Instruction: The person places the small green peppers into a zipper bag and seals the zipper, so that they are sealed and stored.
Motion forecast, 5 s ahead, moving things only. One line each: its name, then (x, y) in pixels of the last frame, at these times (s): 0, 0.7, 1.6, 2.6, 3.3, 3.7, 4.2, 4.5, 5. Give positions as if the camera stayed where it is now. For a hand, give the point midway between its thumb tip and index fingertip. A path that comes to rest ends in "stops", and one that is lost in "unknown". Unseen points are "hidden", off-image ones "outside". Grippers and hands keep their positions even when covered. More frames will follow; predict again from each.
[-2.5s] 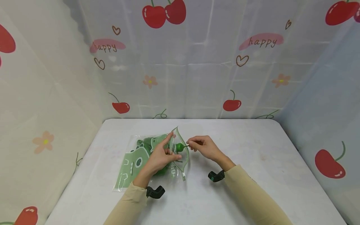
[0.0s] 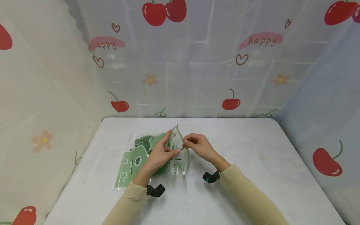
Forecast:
left hand: (177, 140) (180, 141) (184, 145) (193, 151) (193, 157) (192, 161) (192, 162) (191, 161) (189, 160)
right hand: (185, 142) (194, 140) (192, 137) (190, 139) (187, 140) (188, 140) (190, 147) (190, 153) (187, 163)

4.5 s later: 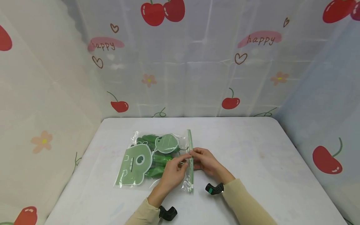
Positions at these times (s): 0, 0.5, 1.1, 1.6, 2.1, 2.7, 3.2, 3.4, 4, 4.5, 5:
left hand: (191, 160) (188, 159) (187, 167) (197, 188) (198, 178) stops
right hand: (190, 153) (187, 162) (189, 159) (189, 155) (189, 155) (190, 162) (192, 169) (193, 173) (194, 177) (194, 174) (194, 171)

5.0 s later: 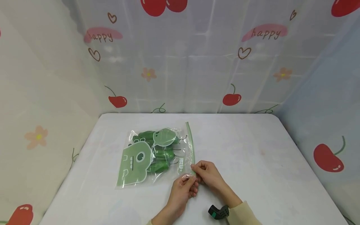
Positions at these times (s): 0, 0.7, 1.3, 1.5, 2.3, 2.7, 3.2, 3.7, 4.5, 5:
right hand: (194, 169) (193, 163) (194, 160) (194, 159) (194, 155) (193, 152) (193, 148) (192, 146) (192, 142) (192, 139)

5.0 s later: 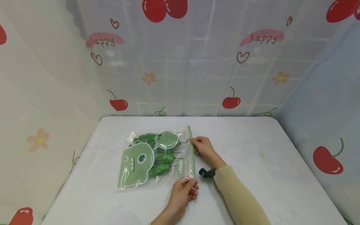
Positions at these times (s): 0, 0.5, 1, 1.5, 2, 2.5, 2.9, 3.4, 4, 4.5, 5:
right hand: (192, 141) (192, 139) (192, 136) (192, 134) stops

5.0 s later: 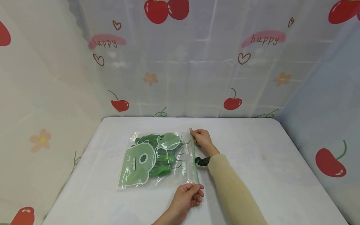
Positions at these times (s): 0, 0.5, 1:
left hand: (204, 187) (208, 191) (200, 179)

